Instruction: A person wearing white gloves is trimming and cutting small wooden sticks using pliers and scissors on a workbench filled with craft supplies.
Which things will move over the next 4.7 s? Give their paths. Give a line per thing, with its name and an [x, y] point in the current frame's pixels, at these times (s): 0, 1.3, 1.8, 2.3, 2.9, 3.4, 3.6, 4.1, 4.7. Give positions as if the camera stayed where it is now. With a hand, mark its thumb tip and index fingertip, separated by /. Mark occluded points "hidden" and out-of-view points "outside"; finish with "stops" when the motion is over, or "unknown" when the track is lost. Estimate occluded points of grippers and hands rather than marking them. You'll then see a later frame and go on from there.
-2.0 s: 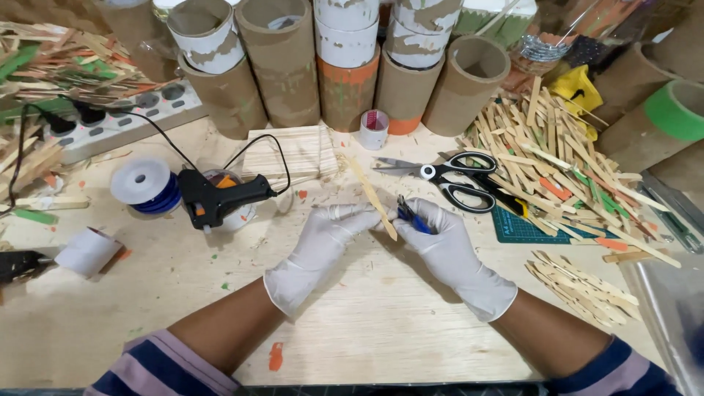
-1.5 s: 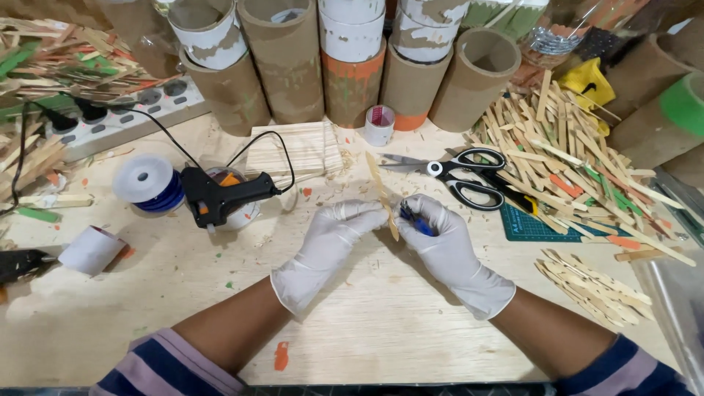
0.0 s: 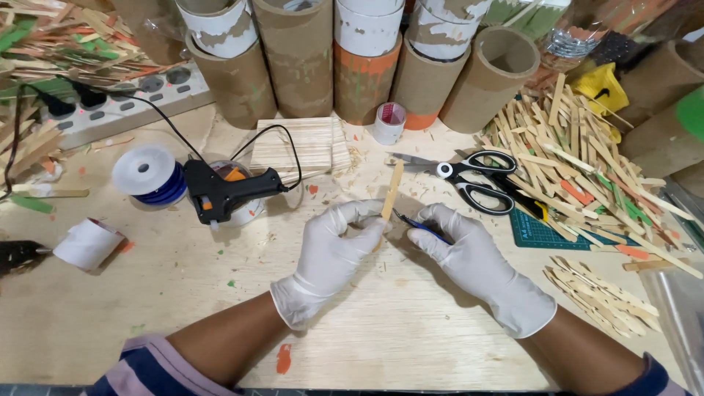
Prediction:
blue-handled cutting pliers: [425, 228] [421, 226] [422, 227] [421, 227] [426, 230] [425, 233] [430, 237] [463, 202] [426, 230]
notched wooden stick: [388, 206] [389, 205] [395, 211] [391, 211] [393, 214] [391, 221] [396, 232] [390, 246] [385, 220]
left hand: [385, 225]/[384, 206] [384, 221]/[380, 210] [389, 227]/[385, 213] [386, 228]/[384, 216] [390, 231]/[388, 219] [394, 231]/[391, 222] [402, 237]/[405, 233] [393, 253]/[395, 248] [383, 229]/[380, 222]
right hand: [404, 234]/[409, 225] [409, 235]/[413, 224] [406, 237]/[409, 225] [406, 237]/[409, 226] [409, 234]/[408, 223] [409, 237]/[412, 228] [408, 244]/[416, 228] [447, 206]/[454, 188] [415, 241]/[414, 228]

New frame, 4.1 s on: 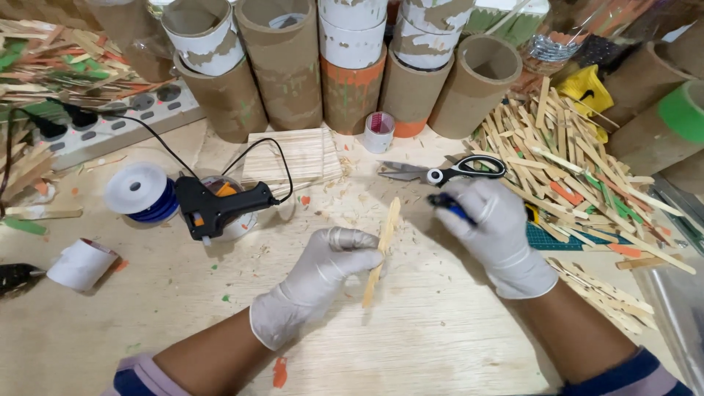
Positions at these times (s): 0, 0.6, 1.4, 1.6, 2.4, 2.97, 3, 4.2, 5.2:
blue-handled cutting pliers: [452, 206] [417, 235] [418, 242] [415, 241] [418, 235] [418, 237] [418, 237] [416, 242] [412, 247]
notched wooden stick: [382, 252] [376, 227] [375, 229] [379, 231] [380, 230] [379, 233] [379, 233] [378, 234] [381, 229]
left hand: [385, 259]/[387, 254] [375, 236]/[371, 229] [374, 238]/[369, 230] [377, 243]/[372, 235] [377, 239]/[374, 228] [375, 242]/[374, 231] [376, 242]/[374, 231] [376, 243]/[373, 236] [382, 245]/[380, 238]
right hand: [437, 210]/[444, 193] [408, 246]/[406, 233] [401, 250]/[410, 219] [398, 250]/[407, 218] [410, 239]/[418, 213] [413, 242]/[417, 213] [413, 241]/[417, 213] [420, 251]/[421, 224] [394, 263]/[400, 250]

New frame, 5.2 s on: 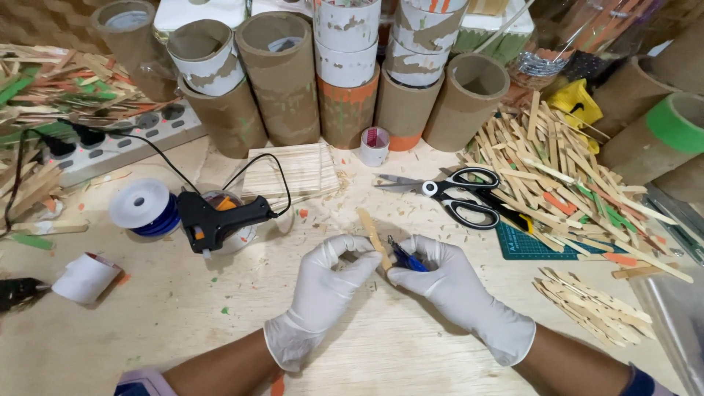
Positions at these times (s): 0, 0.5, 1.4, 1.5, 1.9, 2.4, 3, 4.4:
notched wooden stick: [375, 240] [370, 246] [374, 258] [375, 259] [379, 261] [374, 274] [376, 293] [378, 250]
left hand: [376, 256]/[375, 249] [377, 254]/[371, 254] [370, 253]/[369, 240] [371, 256]/[370, 241] [374, 257]/[373, 244] [365, 246]/[369, 237] [372, 250]/[377, 244] [365, 232]/[361, 221]
right hand: [389, 274]/[394, 260] [384, 277]/[386, 266] [399, 261]/[401, 250] [400, 261]/[402, 253] [399, 261]/[404, 251] [394, 274]/[405, 260] [388, 276]/[399, 259] [386, 272]/[392, 248]

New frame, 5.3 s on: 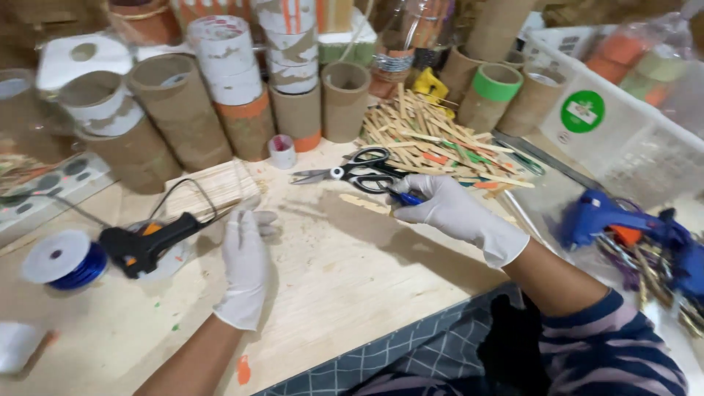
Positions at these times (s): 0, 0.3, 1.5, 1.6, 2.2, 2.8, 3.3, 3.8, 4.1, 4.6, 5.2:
blue-handled cutting pliers: [406, 198] [501, 194] [365, 172] [354, 187] [362, 178] [407, 174] [368, 224] [383, 212] stops
notched wooden stick: [368, 206] [478, 192] hidden hidden hidden hidden hidden hidden hidden hidden hidden
plain wooden stick: hidden hidden hidden hidden hidden hidden hidden hidden hidden [434, 150] [359, 213]
left hand: [244, 214]/[255, 200] [262, 219]/[273, 208] [279, 192]/[276, 178] [270, 194]/[263, 178] [282, 196]/[279, 180] [284, 193]/[280, 179] [280, 197]/[277, 181] [274, 194]/[272, 183] [276, 192]/[274, 181] [282, 193]/[280, 179] [353, 235]/[348, 224]
right hand: [386, 218]/[386, 197] [507, 200]/[488, 192] [346, 189]/[354, 166] [345, 203]/[349, 180] [357, 193]/[357, 170] [397, 192]/[394, 176] [364, 247]/[368, 219] [434, 180]/[424, 177] [429, 162]/[434, 173] [437, 154]/[441, 158] [351, 228]/[349, 229]

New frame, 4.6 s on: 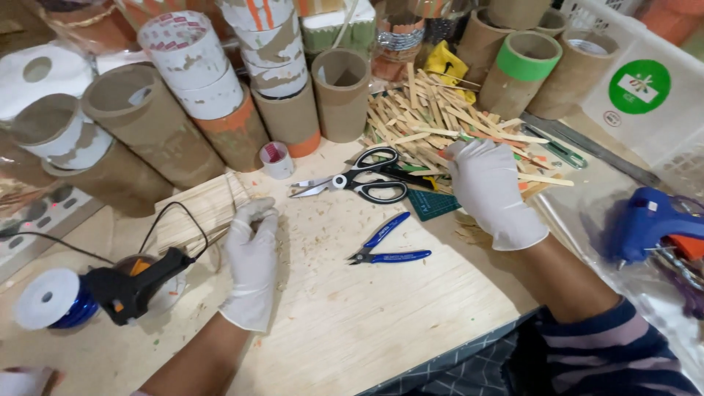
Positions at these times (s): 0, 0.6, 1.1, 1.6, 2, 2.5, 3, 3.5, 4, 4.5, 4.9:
plain wooden stick: [449, 154] [360, 239] [362, 237] [473, 129] hidden hidden hidden hidden hidden hidden hidden
thin wooden stick: hidden [366, 147] [366, 147] [366, 147] [366, 152] [442, 98] hidden hidden hidden hidden hidden
flat wooden craft stick: hidden hidden hidden hidden hidden hidden [550, 179] [534, 173] [390, 208] [289, 219] [296, 225]
left hand: [275, 215]/[271, 201] [354, 264]/[349, 250] [358, 269]/[355, 254] [333, 250]/[342, 240] [328, 250]/[339, 239] [322, 242]/[331, 235] [322, 243]/[331, 237] [321, 241]/[332, 240] [341, 251]/[342, 234] [296, 217]/[301, 214] [299, 224]/[317, 217]
right hand: [453, 159]/[457, 162] [351, 259]/[348, 262] [354, 251]/[355, 246] [469, 128]/[476, 139] [393, 142]/[358, 135] [471, 109]/[444, 106] [556, 133]/[547, 128] [558, 175]/[554, 178] [393, 220]/[398, 220] [370, 201]/[372, 173] [381, 202]/[376, 163]

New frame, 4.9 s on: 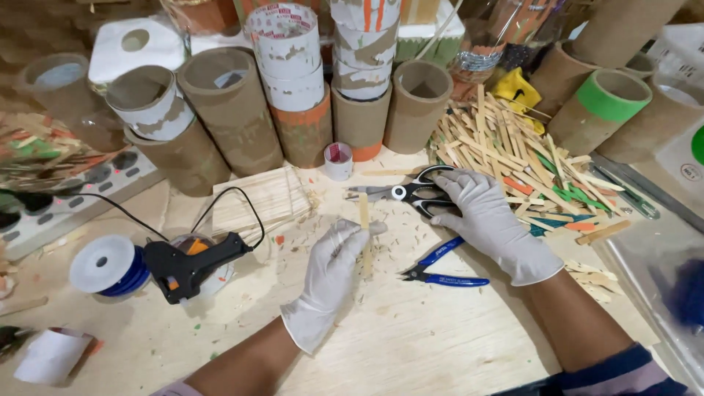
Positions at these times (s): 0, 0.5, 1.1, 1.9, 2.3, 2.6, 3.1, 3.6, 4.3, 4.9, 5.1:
black and white scissors: [410, 192] [414, 195] [451, 194] [405, 264] [406, 269] [407, 269] [407, 269] [411, 271] [418, 241] [407, 266] [407, 265]
flat wooden craft stick: [365, 231] [374, 230] [366, 233] [380, 258] [383, 262] [382, 263] [383, 264] [384, 267] [362, 249] [376, 245] [381, 256]
left hand: [365, 231]/[382, 226] [380, 237]/[380, 224] [373, 237]/[373, 224] [382, 268]/[369, 240] [382, 271]/[376, 249] [381, 271]/[379, 251] [382, 274]/[380, 253] [385, 276]/[380, 255] [367, 256]/[379, 252] [381, 256]/[380, 254] [387, 262]/[381, 252]
right hand: [435, 221]/[436, 180] [443, 213]/[439, 184] [444, 191]/[452, 187] [400, 308]/[402, 290] [422, 315]/[407, 300] [423, 316]/[407, 304] [417, 313]/[412, 305] [415, 314]/[419, 296] [414, 281]/[414, 270] [406, 307]/[396, 292] [408, 306]/[402, 298]

